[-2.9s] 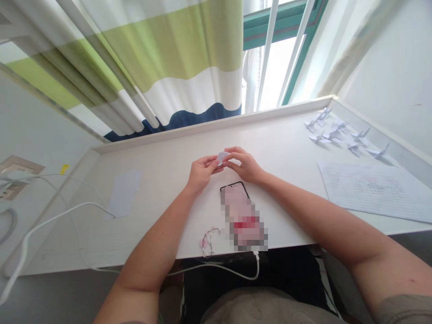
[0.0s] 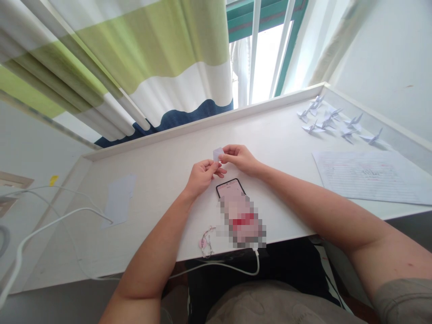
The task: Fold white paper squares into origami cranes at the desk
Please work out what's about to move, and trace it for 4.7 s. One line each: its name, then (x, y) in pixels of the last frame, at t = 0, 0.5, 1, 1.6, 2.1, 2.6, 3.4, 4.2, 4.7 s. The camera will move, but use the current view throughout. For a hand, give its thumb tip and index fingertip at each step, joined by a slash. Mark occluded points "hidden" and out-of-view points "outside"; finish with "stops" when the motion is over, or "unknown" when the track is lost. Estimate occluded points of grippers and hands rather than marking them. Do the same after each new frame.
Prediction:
right hand: (217, 157)/(219, 158) (217, 157)/(221, 164) (217, 157)/(223, 165) (216, 156)/(223, 165) (220, 148)/(223, 163) (217, 152)/(222, 163) (214, 157)/(221, 166) (215, 160)/(222, 166) (217, 152)/(221, 164)

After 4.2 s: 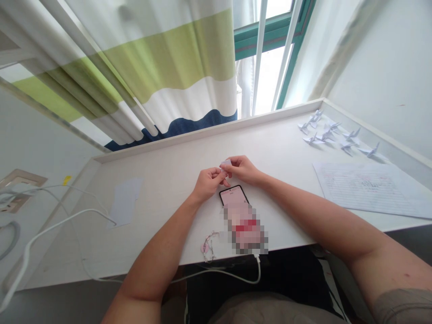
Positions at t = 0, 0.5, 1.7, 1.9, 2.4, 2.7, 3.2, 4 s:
small folded white paper: (225, 165) (223, 165) (220, 166) (218, 165) (218, 165) (217, 163) (215, 164) (222, 169)
left hand: (230, 170)/(227, 179) (228, 168)/(224, 176) (224, 165)/(218, 172) (222, 162)/(216, 170) (219, 162)/(215, 171) (218, 160)/(215, 170) (216, 160)/(213, 170) (222, 162)/(222, 175)
right hand: (220, 167)/(226, 173) (223, 160)/(225, 171) (220, 168)/(222, 162) (219, 168)/(224, 162) (219, 175)/(221, 177) (217, 173)/(221, 178) (215, 174)/(220, 178) (222, 165)/(225, 158)

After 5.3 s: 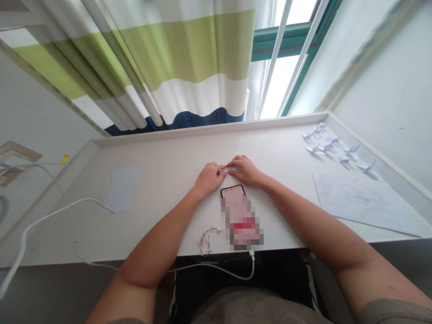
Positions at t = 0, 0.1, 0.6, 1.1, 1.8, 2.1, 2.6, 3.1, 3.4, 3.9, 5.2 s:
left hand: (226, 172)/(227, 168) (226, 172)/(227, 168) (227, 172)/(223, 175) (226, 172)/(224, 176) (221, 175)/(219, 177) (223, 175)/(222, 171) (223, 175)/(224, 171) (224, 174)/(227, 171) (224, 175)/(226, 171) (225, 174)/(225, 174) (230, 167)/(226, 169)
right hand: (229, 171)/(225, 169) (229, 171)/(225, 169) (230, 170)/(231, 173) (229, 177)/(227, 175) (231, 175)/(231, 176) (231, 175)/(225, 171) (228, 174)/(224, 170) (227, 170)/(225, 170) (228, 171)/(226, 172) (230, 176)/(228, 178) (227, 166)/(228, 171)

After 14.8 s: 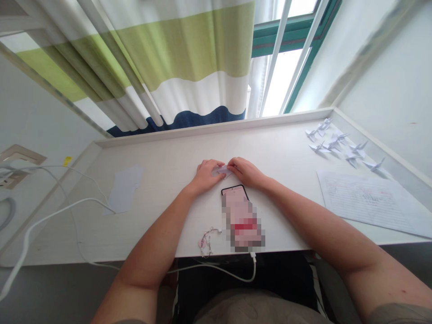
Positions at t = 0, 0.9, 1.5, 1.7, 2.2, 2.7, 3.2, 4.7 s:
left hand: (225, 174)/(225, 167) (223, 173)/(224, 164) (223, 172)/(225, 166) (223, 171)/(224, 167) (224, 173)/(224, 169) (224, 173)/(226, 171) (223, 175)/(229, 177) (228, 173)/(228, 177)
right hand: (228, 167)/(228, 171) (229, 166)/(229, 169) (226, 168)/(229, 170) (226, 166)/(231, 168) (227, 163)/(230, 165) (233, 164)/(230, 163) (236, 173)/(231, 176) (234, 171)/(234, 172)

